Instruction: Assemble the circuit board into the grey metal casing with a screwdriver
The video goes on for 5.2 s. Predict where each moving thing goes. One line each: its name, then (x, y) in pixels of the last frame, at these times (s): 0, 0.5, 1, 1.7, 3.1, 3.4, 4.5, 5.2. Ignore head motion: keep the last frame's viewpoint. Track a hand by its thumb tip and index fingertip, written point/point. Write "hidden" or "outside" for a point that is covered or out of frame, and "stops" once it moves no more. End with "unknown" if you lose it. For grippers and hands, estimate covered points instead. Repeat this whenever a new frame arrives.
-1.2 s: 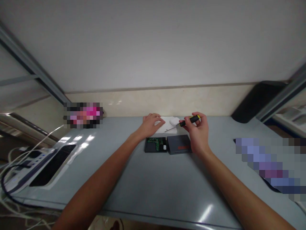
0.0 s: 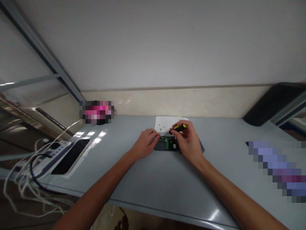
black and yellow screwdriver: (175, 129) (175, 130) (175, 130) (174, 130) (173, 131) (172, 129) (163, 122) (165, 122)
right hand: (172, 130)/(176, 126) (172, 130)/(176, 126) (172, 130)/(175, 126) (172, 131)/(172, 125) (172, 132)/(171, 124) (170, 130)/(169, 121) (163, 113)/(157, 114) (162, 116)/(159, 113)

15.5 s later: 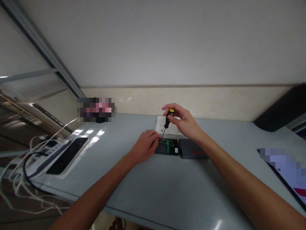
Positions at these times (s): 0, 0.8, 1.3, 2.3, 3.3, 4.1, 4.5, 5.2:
right hand: (166, 117)/(162, 111) (165, 118)/(160, 114) (166, 115)/(162, 114) (163, 119)/(164, 118) (168, 117)/(163, 112) (166, 119)/(165, 115) stops

